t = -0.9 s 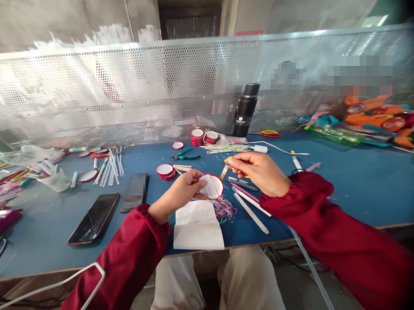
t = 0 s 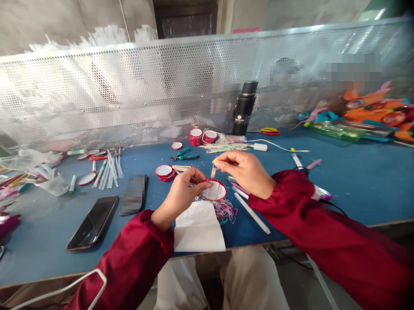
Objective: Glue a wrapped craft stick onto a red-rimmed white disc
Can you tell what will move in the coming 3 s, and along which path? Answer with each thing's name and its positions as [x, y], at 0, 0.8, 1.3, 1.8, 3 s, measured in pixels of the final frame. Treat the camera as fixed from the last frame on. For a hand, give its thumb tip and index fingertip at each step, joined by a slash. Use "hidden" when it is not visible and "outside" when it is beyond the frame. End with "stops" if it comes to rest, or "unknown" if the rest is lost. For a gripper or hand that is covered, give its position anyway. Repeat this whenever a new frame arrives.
wrapped craft stick with yellow tip: [213, 172] [212, 174] [212, 174] [211, 175] [205, 167]
right hand: [213, 162]/[214, 166] [211, 167]/[212, 171] [211, 168]/[212, 172] [210, 169]/[210, 172] [218, 183]/[218, 176]

